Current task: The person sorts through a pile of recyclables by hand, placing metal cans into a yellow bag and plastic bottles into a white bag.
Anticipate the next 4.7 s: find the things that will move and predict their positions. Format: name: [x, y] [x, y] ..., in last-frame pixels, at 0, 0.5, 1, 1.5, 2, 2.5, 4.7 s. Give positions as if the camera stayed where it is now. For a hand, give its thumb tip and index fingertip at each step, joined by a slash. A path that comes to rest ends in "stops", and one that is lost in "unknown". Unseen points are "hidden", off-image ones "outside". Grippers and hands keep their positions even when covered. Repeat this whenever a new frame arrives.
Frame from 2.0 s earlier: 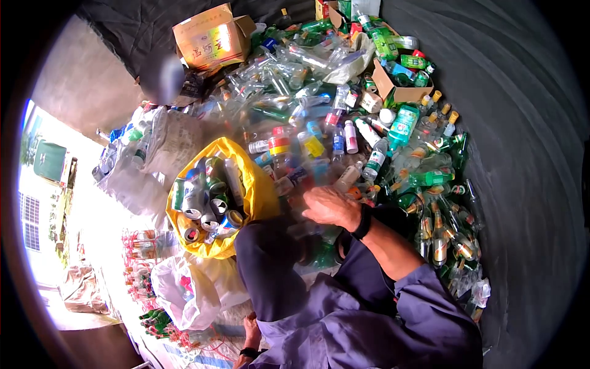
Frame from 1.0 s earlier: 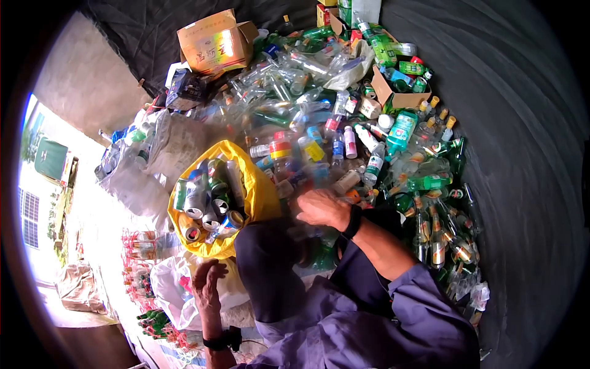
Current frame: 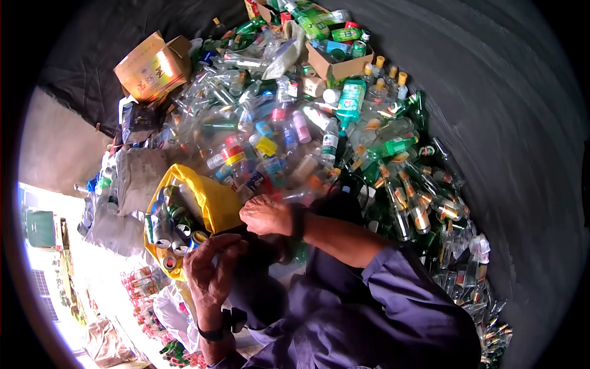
green beer can: [307, 69] [307, 69] [307, 69] [307, 69] [307, 69] [307, 69] [280, 112]
left hand: [234, 245]/[236, 235] [249, 220]/[252, 211] [218, 203]/[221, 198] [192, 197]/[199, 190] [215, 198]/[224, 192] [209, 168]/[217, 169] [217, 147]/[221, 145]
right hand: [250, 225]/[250, 215] [244, 229]/[239, 217] [241, 228]/[248, 227] [244, 238]/[246, 229] [269, 167]/[274, 160] [293, 128]/[297, 126] [288, 123]/[292, 110]

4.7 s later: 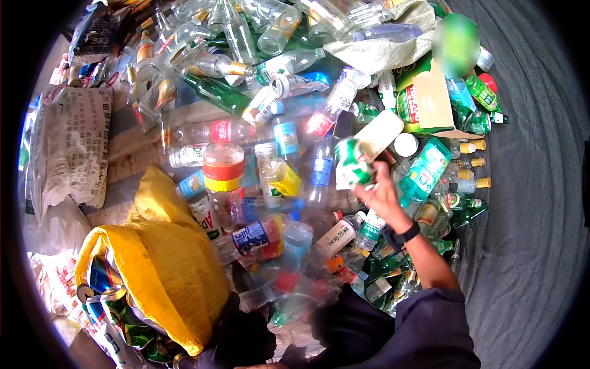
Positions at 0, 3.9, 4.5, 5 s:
blue and white tall can: [301, 84] [301, 160] [285, 242] [338, 344]
green beer can: [353, 161] [275, 259] [275, 259] hidden
right hand: [353, 184]/[367, 161] [299, 174]/[288, 162] [293, 250]/[291, 221] [355, 358]/[373, 324]

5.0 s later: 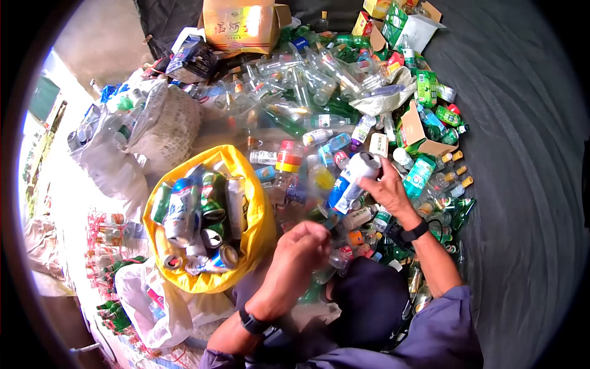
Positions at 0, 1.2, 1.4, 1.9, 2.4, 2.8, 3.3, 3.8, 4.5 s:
blue and white tall can: [353, 183] [344, 226] [352, 226] [361, 223] [364, 221] [360, 221] [292, 212] [205, 242] [226, 229]
left hand: [320, 229]/[324, 232] [353, 250]/[332, 214] [360, 254]/[337, 214] [365, 255]/[342, 214] [362, 256]/[340, 211] [354, 255]/[336, 214] [290, 253]/[261, 207] [220, 272]/[185, 240] [236, 252]/[203, 226]
right hand: [360, 177]/[366, 163] [348, 239]/[344, 221] [349, 237]/[348, 219] [364, 228]/[363, 207] [364, 220]/[364, 195] [364, 216]/[361, 196] [376, 195]/[346, 204] [281, 223]/[285, 229] [255, 229]/[256, 221]

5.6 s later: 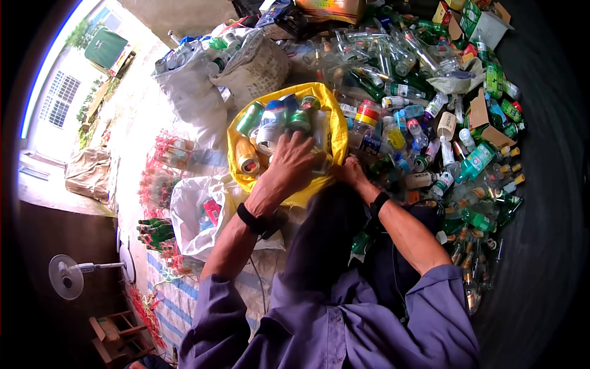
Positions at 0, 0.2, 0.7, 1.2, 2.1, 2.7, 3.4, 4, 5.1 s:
blue and white tall can: [314, 161] [318, 164] [323, 164] [311, 164] [310, 161] [299, 169] stops
left hand: [301, 165]/[323, 150] [297, 169]/[317, 155] [302, 179]/[323, 165] [301, 179]/[289, 154] [304, 181]/[300, 159] [288, 198]/[280, 185] [283, 193]/[284, 189] [285, 210]/[286, 204] [294, 202]/[304, 203]
right hand: [328, 164]/[333, 160] [335, 160]/[339, 162] [330, 174]/[342, 167] [332, 163]/[337, 170] [337, 155]/[347, 134] [323, 165]/[316, 145] [317, 167]/[304, 157] [314, 169]/[304, 156] [309, 168]/[310, 152]

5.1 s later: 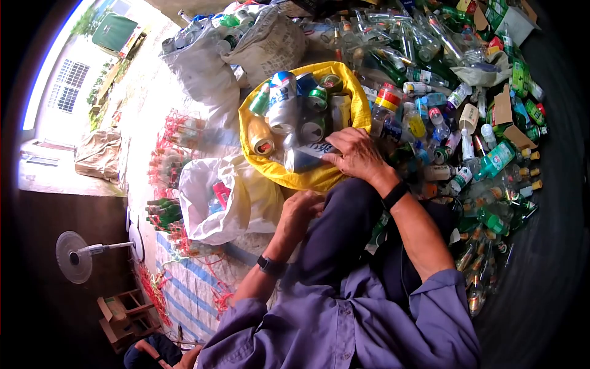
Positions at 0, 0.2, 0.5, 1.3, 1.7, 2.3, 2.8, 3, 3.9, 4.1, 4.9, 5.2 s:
blue and white tall can: [311, 155] [315, 152] [315, 152] [324, 149] [323, 146] [325, 147] [319, 143] [319, 141] [313, 150] stops
left hand: [308, 191]/[318, 193] [313, 194]/[318, 197] [321, 180]/[327, 162] [326, 167]/[325, 164] [327, 163]/[323, 160] [329, 170]/[329, 167] [319, 164]/[319, 163] [323, 164]/[322, 154] [322, 151]/[319, 148] [323, 151]/[319, 147] [333, 176]/[340, 168] [335, 169]/[337, 161]
right hand: [326, 156]/[327, 138] [344, 128]/[351, 119] [362, 133]/[357, 136] [365, 145]/[361, 143] [357, 137]/[347, 141] [357, 155]/[357, 153] [359, 136]/[347, 141] [357, 141]/[346, 140] [358, 147]/[355, 140] [354, 143]/[359, 150] [347, 156]/[348, 158] [348, 156]/[348, 156]

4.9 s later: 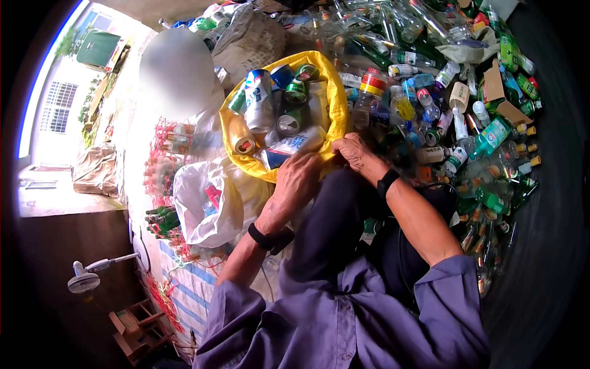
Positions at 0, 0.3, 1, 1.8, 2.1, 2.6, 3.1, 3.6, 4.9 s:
green beer can: hidden hidden hidden hidden [384, 136] [384, 136] [376, 135] [329, 83] [323, 123]
left hand: [316, 169]/[322, 160] [318, 161]/[319, 152] [324, 162]/[322, 160] [283, 155]/[285, 144] [300, 159]/[307, 145] [271, 165]/[273, 156] [274, 171]/[277, 163] [306, 162]/[303, 141] [331, 141]/[317, 115]
right hand: [331, 146]/[332, 148] [332, 146]/[332, 146] [321, 140]/[330, 146] [329, 129]/[350, 150] [396, 105]/[399, 108] [395, 138]/[386, 126] [394, 138]/[389, 126] [355, 105]/[371, 112] [340, 131]/[343, 131]

